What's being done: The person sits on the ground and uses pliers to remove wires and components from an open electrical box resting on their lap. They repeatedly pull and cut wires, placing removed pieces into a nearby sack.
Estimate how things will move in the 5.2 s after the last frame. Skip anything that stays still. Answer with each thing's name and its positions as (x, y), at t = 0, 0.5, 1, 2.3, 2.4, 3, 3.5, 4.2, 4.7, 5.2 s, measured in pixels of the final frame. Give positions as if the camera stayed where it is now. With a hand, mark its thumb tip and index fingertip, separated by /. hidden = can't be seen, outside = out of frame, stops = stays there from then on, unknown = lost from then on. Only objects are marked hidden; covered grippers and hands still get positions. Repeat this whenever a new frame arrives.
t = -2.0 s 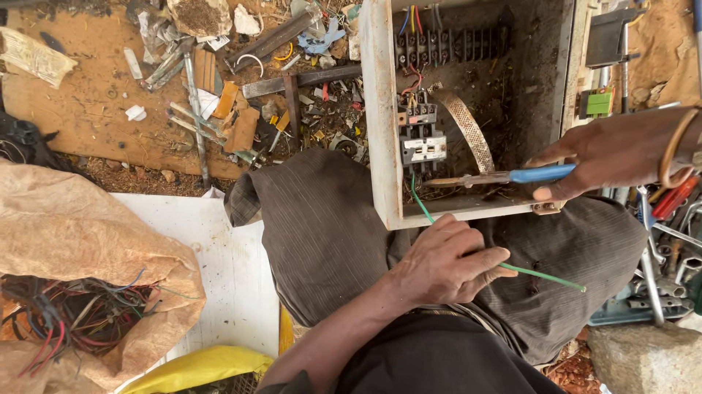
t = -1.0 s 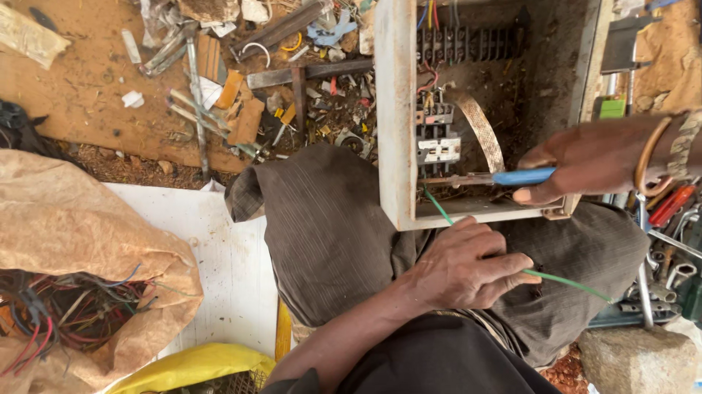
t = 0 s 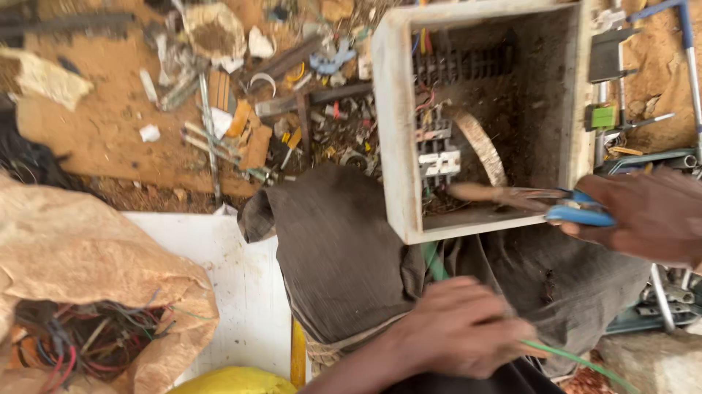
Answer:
blue-handled metal snips: (532, 200) (645, 257) (660, 256) outside outside outside (672, 203) (632, 217) (608, 218) (510, 136)
open grey electrical box: (488, 118) (488, 118) (488, 118) (488, 118) (488, 118) (488, 118) (476, 114) (459, 120) (469, 117) (471, 115)
green wire: (521, 341) (399, 189) (395, 204) (524, 328) (535, 325) (535, 275) (355, 105) (355, 114) (384, 130) (410, 130)
left hand: (519, 334)/(505, 321) (434, 196)/(410, 210) (435, 216)/(429, 225) (580, 350)/(579, 326) (586, 347)/(584, 326) (576, 296)/(554, 312) (402, 126)/(406, 102) (392, 128)/(390, 120) (407, 134)/(421, 113) (419, 123)/(413, 118)
right hand: (568, 235)/(587, 220) (569, 281)/(568, 250) (610, 309)/(608, 240) outside outside outside/(636, 243) (641, 294)/(589, 200) (607, 298)/(582, 214) (580, 276)/(620, 211) (566, 179)/(577, 109)

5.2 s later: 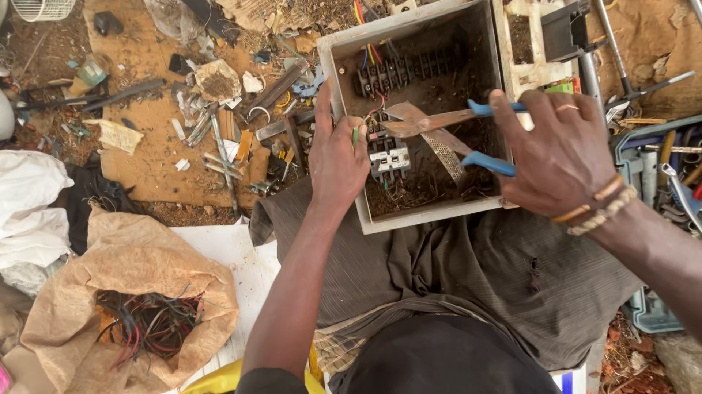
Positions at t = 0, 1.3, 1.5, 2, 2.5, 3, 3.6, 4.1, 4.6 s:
blue-handled metal snips: (448, 128) (426, 125) (427, 107) (425, 108) (411, 86) (398, 82) (462, 145) (463, 180) (454, 182)
green wire: (355, 136) (341, 218) (345, 228) (338, 231) (334, 235) (336, 230) (351, 246) (336, 244) (321, 237)
left hand: (362, 129)/(357, 125) (389, 214)/(400, 205) (410, 227)/(418, 217) (411, 230)/(416, 216) (404, 234)/(411, 217) (410, 225)/(411, 218) (417, 244)/(421, 235) (400, 242)/(398, 240) (384, 240)/(376, 235)
right hand: (511, 161)/(503, 94) (466, 138)/(478, 105) (478, 108)/(483, 74) (475, 124)/(497, 114) (454, 91)/(457, 78) (450, 94)/(455, 85) (507, 135)/(479, 91) (507, 201)/(510, 158) (485, 199)/(521, 186)

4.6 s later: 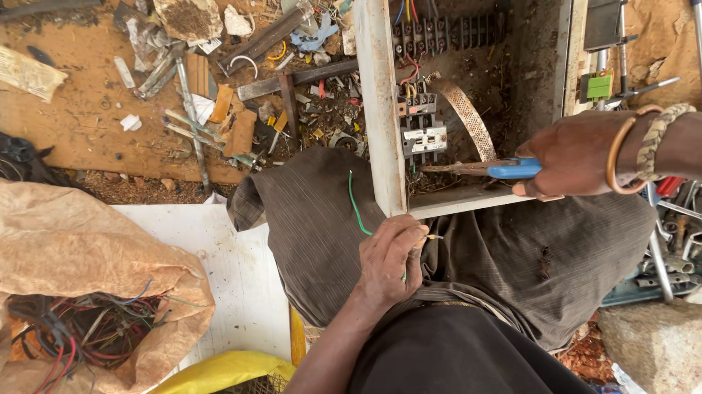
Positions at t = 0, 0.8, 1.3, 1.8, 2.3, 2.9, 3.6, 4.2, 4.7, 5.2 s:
blue-handled metal snips: (480, 169) (471, 182) (473, 188) (455, 183) (490, 185) (590, 202) (682, 149) (669, 128) (670, 132) (671, 144)
green wire: (366, 231) (365, 236) (364, 237) (368, 237) (329, 260) (62, 381) (106, 342) stops
left hand: (425, 233)/(423, 228) (426, 241)/(425, 236) (422, 243)/(424, 238) (427, 247)/(435, 238) (360, 289)/(355, 284) (111, 313)/(82, 302) (421, 77)/(415, 78) (412, 63)/(412, 36) (400, 68)/(389, 74) (414, 67)/(402, 70)
right hand: (520, 189)/(550, 177) (501, 202)/(541, 199) (499, 205)/(545, 210) (472, 201)/(508, 215) (522, 213)/(536, 185) (584, 245)/(551, 233) (663, 174)/(625, 162) (651, 172)/(602, 154) (654, 172)/(606, 157) (633, 179)/(616, 154)

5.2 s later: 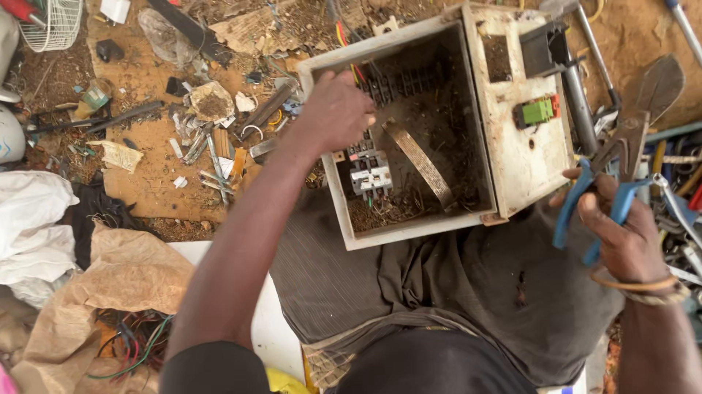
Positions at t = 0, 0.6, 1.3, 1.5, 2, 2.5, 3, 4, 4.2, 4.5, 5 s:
blue-handled metal snips: (620, 159) (475, 145) (427, 128) (419, 130) (420, 127) (419, 114) (408, 139) (565, 181) (595, 221) (565, 210) (542, 181)
grey cable with red, yellow and blue wires: (337, 20) (337, 20) (337, 20) (337, 20) (337, 20) (337, 20) (337, 20) (337, 20) (337, 20) (335, 4) (336, 11)
left hand: (365, 118)/(358, 121) (381, 103)/(365, 111) (383, 97)/(368, 99) (384, 99)/(369, 100) (382, 96)/(371, 98) (381, 92)/(366, 96) (375, 88)/(367, 91) (331, 56)/(322, 39) (327, 41)/(325, 38) (359, 29)/(343, 14) (344, 37)/outside
right hand: (583, 197)/(572, 173) (517, 178)/(508, 123) (473, 161)/(456, 101) (461, 164)/(451, 100) (466, 154)/(468, 108) (469, 118)/(455, 72) (431, 166)/(459, 168) (532, 214)/(565, 167) (545, 252)/(568, 224) (529, 242)/(556, 213) (502, 239)/(529, 191)

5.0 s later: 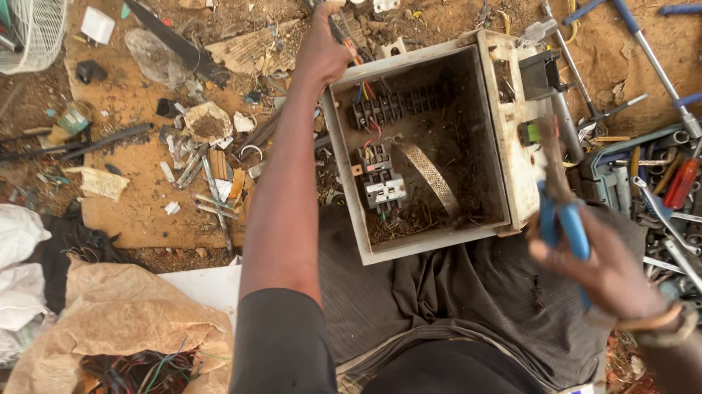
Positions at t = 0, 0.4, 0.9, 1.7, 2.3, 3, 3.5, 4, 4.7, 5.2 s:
blue-handled metal snips: (557, 188) (413, 114) (399, 102) (395, 99) (413, 100) (426, 92) (408, 95) (423, 82) (440, 81) (426, 87)
grey cable with red, yellow and blue wires: (342, 33) (323, 45) (313, 51) (311, 56) (366, 95) (371, 94) (370, 91) (375, 91) stops
left hand: (349, 57)/(338, 11) (345, 64)/(347, 70) (340, 58)/(339, 61) (345, 60)/(342, 63) (349, 47)/(356, 65) (364, 64)/(372, 65) (361, 60)/(367, 63) (366, 54)/(367, 62) (364, 53)/(368, 72) (367, 52)/(370, 64)
right hand: (527, 245)/(542, 198) (438, 147)/(467, 120) (419, 124)/(457, 104) (419, 120)/(457, 89) (463, 108)/(473, 87) (465, 118)/(510, 82) (438, 112)/(495, 104) (465, 90)/(510, 74) (496, 96)/(531, 77) (476, 106)/(515, 78)

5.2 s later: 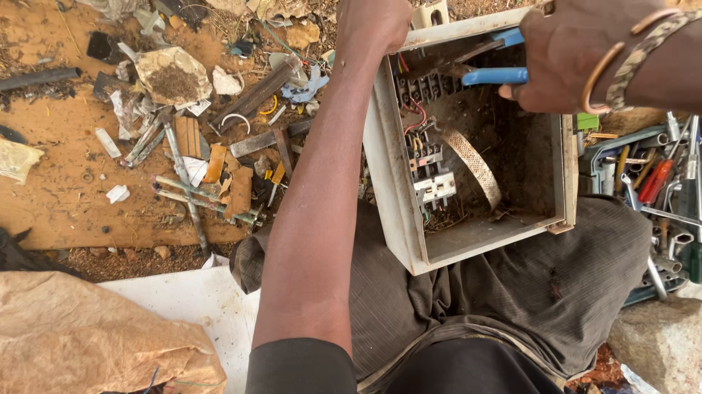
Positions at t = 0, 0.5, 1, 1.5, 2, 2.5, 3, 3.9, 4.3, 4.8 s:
blue-handled metal snips: (466, 62) (463, 68) (453, 67) (458, 79) (489, 65) (460, 70) (462, 67) (598, 203) (577, 202) (672, 242)
grey cable with red, yellow and blue wires: (400, 62) (400, 61) (397, 61) (399, 58) (399, 61) (402, 60) (395, 57) outside outside outside
left hand: (397, 8)/(396, 25) (397, 6)/(397, 31) (400, 10)/(403, 27) (402, 17)/(402, 34) (399, 18)/(400, 33) (396, 11)/(396, 31) (397, 3)/(397, 26) outside outside (285, 268)/(273, 255)
right hand: (525, 92)/(575, 65) (515, 95)/(584, 88) (502, 90)/(555, 78) (521, 100)/(540, 78) (542, 96)/(588, 54) (496, 100)/(548, 66) (527, 84)/(551, 57) (589, 226)/(564, 218) (585, 213)/(555, 211) (638, 290)/(603, 256)

